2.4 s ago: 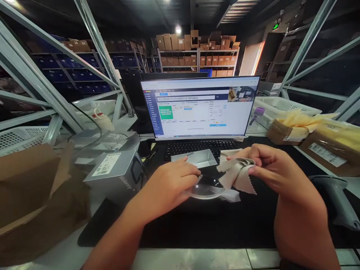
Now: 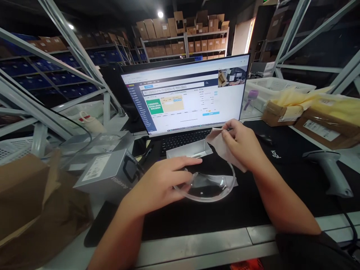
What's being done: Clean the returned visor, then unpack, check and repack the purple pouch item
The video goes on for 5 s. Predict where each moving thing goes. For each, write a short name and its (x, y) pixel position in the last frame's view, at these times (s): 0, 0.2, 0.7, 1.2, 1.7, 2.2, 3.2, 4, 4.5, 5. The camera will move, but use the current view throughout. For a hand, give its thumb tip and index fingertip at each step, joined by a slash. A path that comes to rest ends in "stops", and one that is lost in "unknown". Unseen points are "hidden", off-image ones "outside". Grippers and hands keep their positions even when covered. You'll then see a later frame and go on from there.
clear visor glasses: (206, 187) (205, 186) (205, 185) (200, 179) (198, 179) (199, 178) (196, 172) (179, 160) (182, 157) (184, 159)
light grey cleaning cloth: (224, 147) (221, 145) (205, 176) (200, 173) (200, 174) (216, 158) (230, 137) (190, 174) (190, 175) (190, 178)
left hand: (188, 182)/(190, 187) (188, 181)/(190, 185) (191, 180)/(194, 179) (194, 177)/(192, 179) (194, 177)/(192, 180) (186, 177)/(187, 178) (178, 171)/(178, 172) (185, 166)/(178, 167) (182, 162)/(175, 165) (193, 166)/(181, 168)
right hand: (224, 132)/(223, 131) (224, 133)/(223, 132) (210, 168)/(213, 174) (203, 181)/(214, 179) (201, 182)/(214, 183) (217, 168)/(221, 157) (239, 122)/(237, 126) (187, 156)/(193, 159) (188, 154)/(195, 160) (188, 155)/(191, 164)

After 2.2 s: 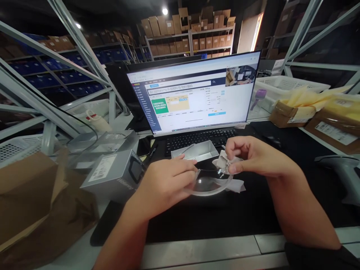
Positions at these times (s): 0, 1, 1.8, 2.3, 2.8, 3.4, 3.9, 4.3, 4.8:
clear visor glasses: (207, 183) (204, 177) (187, 163) (189, 161) (192, 163) (185, 155) (174, 158) (175, 162) (183, 162)
light grey cleaning cloth: (226, 163) (240, 140) (198, 179) (198, 180) (199, 184) (198, 179) (210, 173) (228, 162) (193, 176)
left hand: (193, 181)/(195, 183) (185, 175)/(186, 177) (194, 170)/(185, 171) (189, 165)/(182, 169) (201, 171)/(188, 171) (182, 166)/(178, 167) (174, 160)/(173, 163) (176, 159)/(175, 162) (181, 164)/(182, 169)
right hand: (228, 174)/(231, 162) (250, 125)/(248, 129) (196, 160)/(201, 163) (196, 158)/(202, 164) (197, 160)/(199, 168) (201, 151)/(203, 162) (211, 148)/(209, 154) (221, 137)/(225, 141) (203, 183)/(197, 202)

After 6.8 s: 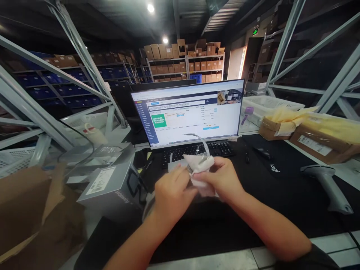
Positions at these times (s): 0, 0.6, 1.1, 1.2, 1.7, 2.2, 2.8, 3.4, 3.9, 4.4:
clear visor glasses: (194, 178) (192, 177) (200, 177) (200, 175) (191, 174) (196, 181) (197, 191) (201, 202) (201, 200) (202, 194)
light grey cleaning cloth: (201, 171) (197, 169) (215, 170) (214, 170) (200, 174) (218, 161) (214, 186) (216, 194) (208, 199) (222, 182)
left hand: (192, 176)/(191, 183) (182, 177)/(185, 185) (201, 181)/(199, 186) (199, 179)/(196, 185) (189, 176)/(190, 179) (179, 179)/(181, 185) (186, 188)/(190, 191) (196, 193)/(194, 198) (201, 195)/(196, 200) (197, 193)/(197, 193)
right hand: (192, 178)/(199, 169) (189, 173)/(195, 172) (211, 153)/(215, 153) (210, 151)/(213, 152) (191, 178)/(199, 174) (217, 150)/(221, 150) (209, 188)/(214, 189) (216, 202)/(229, 193) (202, 208)/(215, 198) (223, 191)/(229, 175)

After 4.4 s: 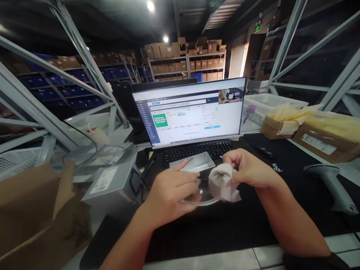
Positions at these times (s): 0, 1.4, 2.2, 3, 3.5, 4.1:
clear visor glasses: (202, 194) (203, 202) (200, 199) (204, 193) (206, 199) (205, 198)
light grey cleaning cloth: (223, 181) (218, 200) (235, 151) (241, 146) (215, 191) (212, 189)
left hand: (198, 192)/(198, 193) (200, 203)/(198, 207) (190, 196)/(185, 197) (196, 193)/(191, 195) (201, 194)/(197, 199) (200, 191)/(199, 195)
right hand: (224, 190)/(230, 174) (211, 206)/(216, 193) (238, 150)/(240, 145) (241, 150)/(245, 149) (221, 205)/(224, 211) (218, 198)/(229, 198)

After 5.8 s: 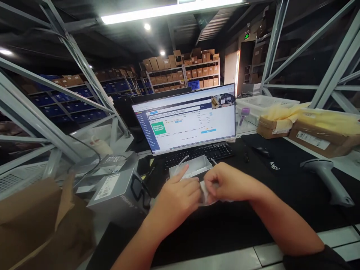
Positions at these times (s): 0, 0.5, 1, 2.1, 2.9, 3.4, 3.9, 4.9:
clear visor glasses: (202, 197) (205, 197) (194, 183) (186, 172) (186, 169) (187, 175) (193, 178) (186, 175)
light grey cleaning cloth: (207, 192) (217, 179) (226, 145) (202, 166) (190, 177) (194, 174) (203, 172) (192, 178)
left hand: (200, 192)/(200, 199) (197, 191)/(196, 196) (188, 183)/(185, 186) (187, 175)/(184, 175) (188, 173)/(183, 176) (193, 176)/(191, 172) (198, 183)/(196, 174) (190, 176)/(188, 179)
right hand: (211, 200)/(214, 199) (222, 192)/(232, 181) (230, 135)/(241, 143) (204, 155)/(204, 157) (193, 170)/(193, 169) (190, 175)/(207, 170) (204, 160)/(222, 161) (187, 178)/(209, 175)

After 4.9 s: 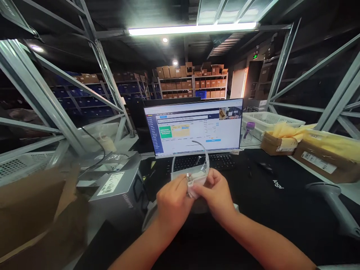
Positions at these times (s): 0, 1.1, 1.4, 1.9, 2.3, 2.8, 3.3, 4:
clear visor glasses: (191, 181) (203, 184) (201, 184) (200, 183) (200, 180) (202, 182) (201, 192) (200, 189)
light grey cleaning cloth: (197, 184) (211, 181) (209, 180) (207, 186) (215, 177) (228, 148) (205, 186) (201, 196)
left hand: (195, 183)/(192, 185) (206, 191)/(207, 186) (203, 189)/(205, 184) (201, 186)/(201, 188) (196, 183)/(196, 182) (194, 187)/(195, 186) (197, 191)/(201, 187) (196, 187)/(195, 194)
right hand: (193, 184)/(214, 184) (214, 165)/(228, 168) (211, 167)/(225, 172) (207, 171)/(225, 172) (214, 158)/(219, 160) (235, 146)/(238, 145) (208, 186)/(207, 194) (205, 198)/(216, 192)

